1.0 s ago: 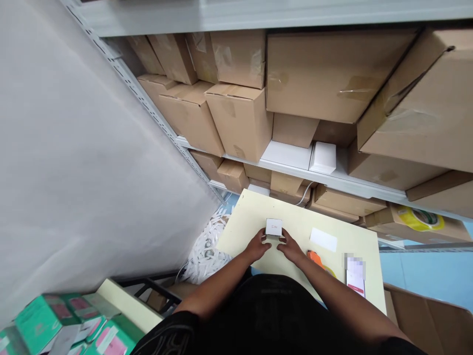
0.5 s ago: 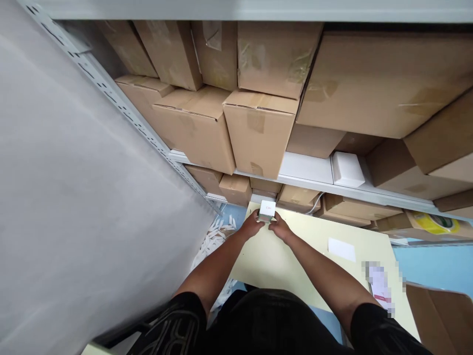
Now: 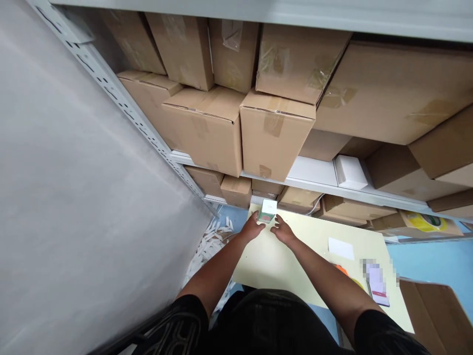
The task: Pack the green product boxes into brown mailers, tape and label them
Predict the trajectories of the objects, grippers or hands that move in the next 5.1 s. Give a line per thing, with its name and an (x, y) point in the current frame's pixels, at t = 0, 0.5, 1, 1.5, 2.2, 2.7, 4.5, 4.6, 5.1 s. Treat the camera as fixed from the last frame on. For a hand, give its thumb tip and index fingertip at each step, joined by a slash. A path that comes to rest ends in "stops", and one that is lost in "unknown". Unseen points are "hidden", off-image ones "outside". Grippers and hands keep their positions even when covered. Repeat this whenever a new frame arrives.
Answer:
left hand: (266, 226)/(262, 212) (263, 262)/(258, 255) outside outside unknown
right hand: (271, 229)/(274, 214) (294, 255)/(290, 243) (286, 300)/(275, 283) outside unknown

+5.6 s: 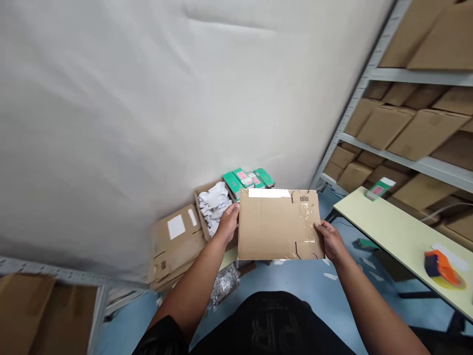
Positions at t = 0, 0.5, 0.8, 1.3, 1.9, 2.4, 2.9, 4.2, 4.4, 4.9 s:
brown cardboard mailer box: (279, 225) (372, 223) (394, 220) (407, 201) (410, 199) (409, 209) (407, 214) (409, 213) stops
orange and blue tape dispenser: (442, 268) (442, 268) (442, 268) (442, 268) (442, 268) (442, 268) (442, 268) (442, 268) (433, 257) (432, 265)
left hand: (240, 205)/(244, 205) (337, 210)/(333, 204) (357, 201)/(356, 196) (380, 186)/(375, 179) (388, 189)/(387, 182) (388, 193)/(385, 196) (394, 203)/(388, 195) (397, 199)/(396, 197) stops

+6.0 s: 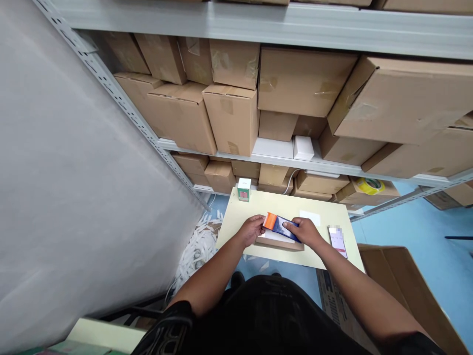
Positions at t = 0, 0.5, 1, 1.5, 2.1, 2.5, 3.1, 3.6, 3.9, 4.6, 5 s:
orange and blue tape dispenser: (281, 226) (278, 228) (278, 229) (277, 229) (282, 228) (326, 236) (323, 238) (320, 255) (312, 240) (318, 244) (318, 244)
left hand: (267, 217)/(266, 220) (261, 225)/(259, 225) (254, 228)/(254, 229) (258, 232)/(257, 218) (266, 247)/(269, 218) (265, 244)/(269, 216) unknown
right hand: (283, 223)/(296, 232) (278, 223)/(290, 232) (276, 223)/(288, 232) (275, 222)/(287, 230) (279, 222)/(292, 230) (323, 227)/(334, 238) (317, 230)/(329, 238) (323, 247)/(324, 258) (310, 246)/(312, 249) (311, 229)/(300, 231) (302, 236)/(294, 243)

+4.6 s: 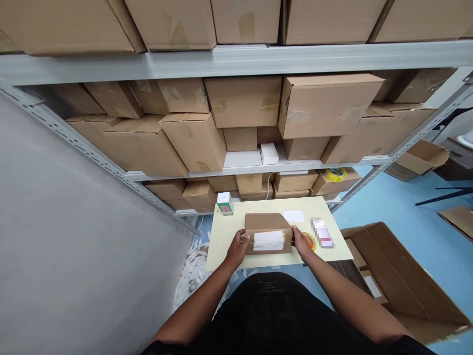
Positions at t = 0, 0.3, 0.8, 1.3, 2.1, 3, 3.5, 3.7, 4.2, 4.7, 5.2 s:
brown cardboard mailer box: (268, 235) (264, 240) (265, 238) (263, 234) (263, 233) outside outside hidden outside hidden hidden
left hand: (248, 235)/(247, 232) (244, 242)/(246, 245) (243, 229)/(248, 232) unknown
right hand: (293, 227)/(285, 231) (288, 235)/(283, 245) (284, 226)/(279, 232) (286, 231)/(283, 231) (282, 228)/(279, 225) (223, 330)/(223, 319) unknown

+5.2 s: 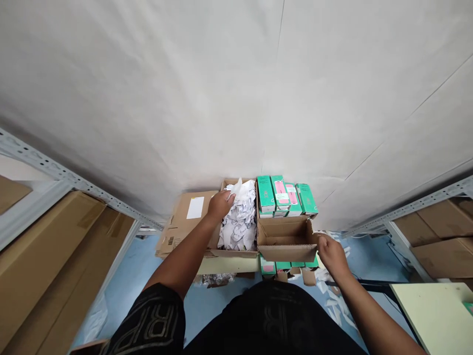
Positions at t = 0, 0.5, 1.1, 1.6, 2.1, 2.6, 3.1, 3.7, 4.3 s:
green and white product box: (469, 308) (469, 308) (469, 308) (469, 308) (469, 308) (469, 308) outside outside outside
brown cardboard mailer box: (286, 240) (293, 242) (306, 246) (406, 288) outside outside outside outside outside
white packing paper scrap: (234, 189) (286, 231) (291, 241) (369, 271) outside outside outside outside hidden
left hand: (234, 195)/(234, 199) (277, 245)/(283, 230) (277, 237)/(277, 227) (359, 261)/(357, 253) outside outside outside outside outside
right hand: (320, 238)/(316, 246) (324, 240)/(319, 247) (346, 259)/(334, 256) (434, 311)/(412, 299) unknown

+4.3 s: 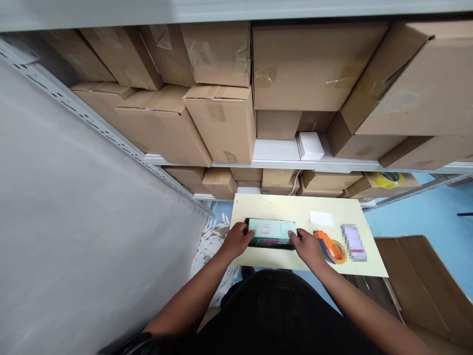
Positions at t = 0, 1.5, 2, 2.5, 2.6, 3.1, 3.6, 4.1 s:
green and white product box: (272, 232) (267, 229) (253, 250) outside outside outside outside outside
brown cardboard mailer box: (271, 239) (270, 233) (258, 263) outside outside outside outside outside
right hand: (290, 232)/(294, 242) (289, 234)/(288, 230) unknown

